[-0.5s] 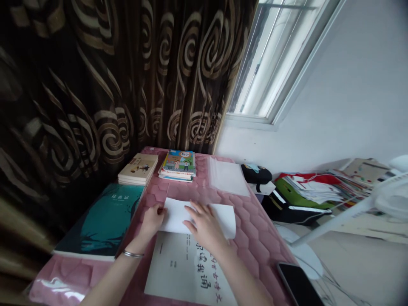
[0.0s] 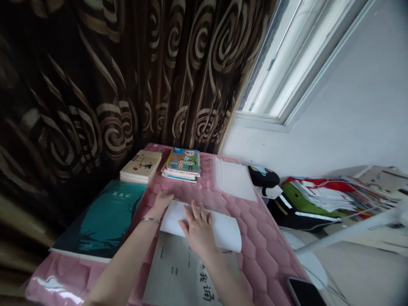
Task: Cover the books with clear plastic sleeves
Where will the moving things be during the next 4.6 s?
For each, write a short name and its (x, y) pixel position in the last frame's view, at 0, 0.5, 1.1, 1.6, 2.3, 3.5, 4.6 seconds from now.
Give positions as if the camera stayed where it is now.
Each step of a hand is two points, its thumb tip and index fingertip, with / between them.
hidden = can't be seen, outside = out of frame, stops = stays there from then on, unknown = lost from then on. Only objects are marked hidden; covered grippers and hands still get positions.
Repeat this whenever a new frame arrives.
clear plastic book sleeve: (199, 197) (195, 200) (182, 194) (194, 192) (202, 189) (209, 186) (205, 192)
left hand: (173, 196)/(172, 195) (173, 201)/(175, 196) (177, 212)/(176, 203) (177, 208)/(175, 203) (177, 207)/(172, 195) (175, 208)/(171, 196) (175, 210)/(171, 195)
right hand: (181, 221)/(185, 206) (180, 227)/(183, 211) (179, 225)/(181, 209) (221, 214)/(225, 204) (229, 213)/(233, 203) unknown

